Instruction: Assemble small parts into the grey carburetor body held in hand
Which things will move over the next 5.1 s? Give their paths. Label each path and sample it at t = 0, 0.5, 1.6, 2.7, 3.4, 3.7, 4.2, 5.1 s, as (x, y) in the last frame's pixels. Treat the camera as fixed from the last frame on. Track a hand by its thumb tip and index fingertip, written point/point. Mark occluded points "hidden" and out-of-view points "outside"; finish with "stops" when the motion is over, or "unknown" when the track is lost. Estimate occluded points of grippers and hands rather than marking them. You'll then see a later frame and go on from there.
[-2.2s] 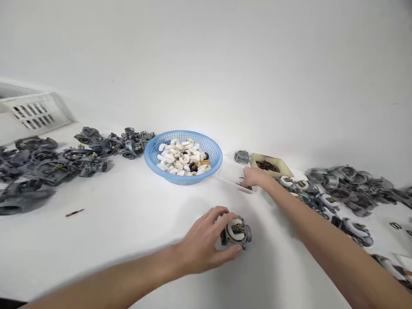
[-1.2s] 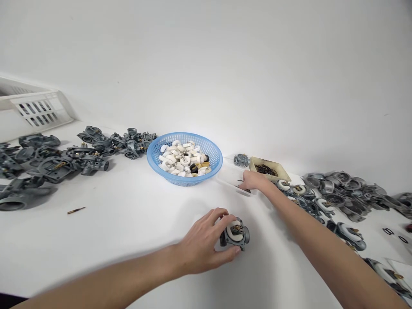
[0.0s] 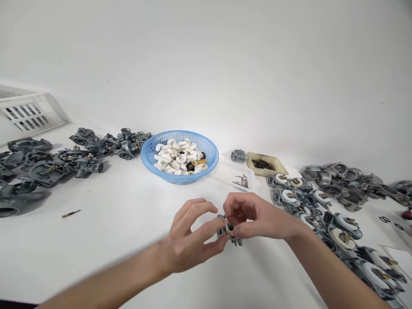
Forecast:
small metal hinge pin: hidden (231, 232) (241, 214) (240, 216) (240, 216) (239, 215) (240, 215) hidden
left hand: (222, 226)/(224, 224) (226, 232)/(229, 227) (231, 231)/(235, 216) (235, 233)/(237, 215) (234, 231)/(237, 215) (234, 232)/(237, 216) (235, 232)/(236, 216) (230, 233)/(236, 215)
right hand: (232, 235)/(230, 222) (235, 232)/(234, 230) (243, 211)/(242, 211) (241, 215)/(241, 216) (241, 213)/(240, 215) (240, 208)/(236, 214) (241, 208)/(237, 211) (248, 228)/(241, 214)

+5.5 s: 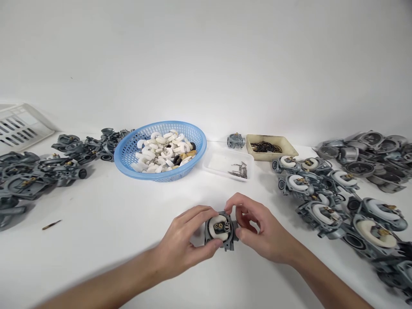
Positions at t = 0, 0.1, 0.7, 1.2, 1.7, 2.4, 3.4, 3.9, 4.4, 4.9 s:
left hand: (217, 237)/(222, 217) (217, 237)/(221, 218) (217, 237)/(222, 218) (217, 237)/(221, 216) (216, 238)/(221, 216) (218, 245)/(222, 214) (217, 245)/(221, 215) stops

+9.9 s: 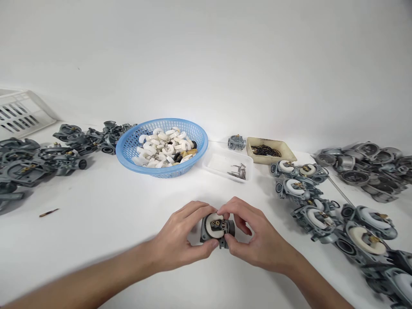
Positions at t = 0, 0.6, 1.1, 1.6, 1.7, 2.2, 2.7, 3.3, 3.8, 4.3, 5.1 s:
right hand: (232, 234)/(217, 217) (232, 233)/(217, 219) (231, 234)/(217, 219) (231, 233)/(217, 218) (231, 232)/(217, 218) (232, 233)/(219, 220) (232, 233)/(218, 218) (230, 233)/(226, 221) stops

